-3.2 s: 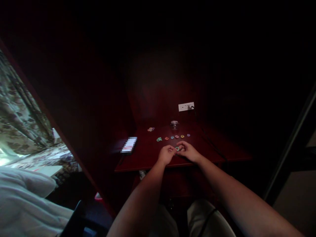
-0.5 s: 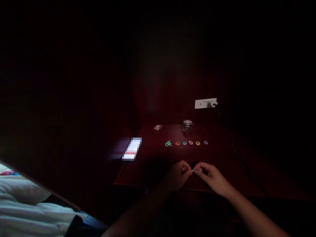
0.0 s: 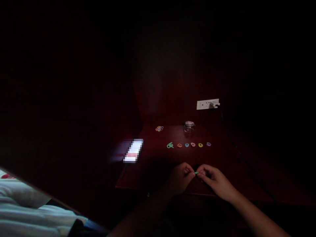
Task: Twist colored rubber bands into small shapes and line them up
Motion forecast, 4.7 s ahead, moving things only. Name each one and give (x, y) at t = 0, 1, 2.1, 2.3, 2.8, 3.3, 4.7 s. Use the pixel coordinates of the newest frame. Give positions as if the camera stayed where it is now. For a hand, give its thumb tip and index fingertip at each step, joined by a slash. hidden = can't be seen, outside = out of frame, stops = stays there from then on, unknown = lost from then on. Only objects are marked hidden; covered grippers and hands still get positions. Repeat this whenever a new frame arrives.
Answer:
green rubber band: (197, 173) (196, 173) (171, 143) (171, 143) hidden hidden hidden
left hand: (194, 174)/(194, 174) (194, 174)/(194, 174) (169, 144)/(168, 144) (169, 145)/(168, 143) (157, 137)/(157, 135) (159, 131)/(159, 129) (156, 134)/(155, 132)
right hand: (198, 174)/(197, 175) (201, 171)/(201, 174) (200, 171)/(201, 175) (200, 171)/(201, 176) (208, 184)/(213, 184) (212, 188)/(212, 187) (205, 176)/(213, 179)

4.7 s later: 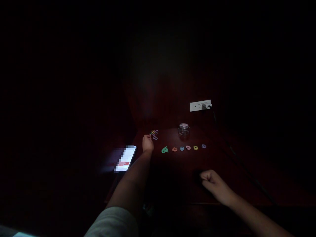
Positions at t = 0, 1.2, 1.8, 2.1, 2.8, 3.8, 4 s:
yellow rubber band: (151, 135) (184, 165) stops
left hand: (150, 139)/(150, 137) (184, 169)/(181, 165) (184, 169)/(181, 164) (184, 168)/(181, 164) (187, 173)/(183, 165) (185, 171)/(182, 165) (185, 169)/(183, 166)
right hand: (202, 183)/(210, 185) (185, 165)/(187, 170) (185, 166)/(184, 167) (185, 166)/(185, 167) (185, 166)/(186, 167) (186, 167)/(184, 166) (186, 167)/(184, 163)

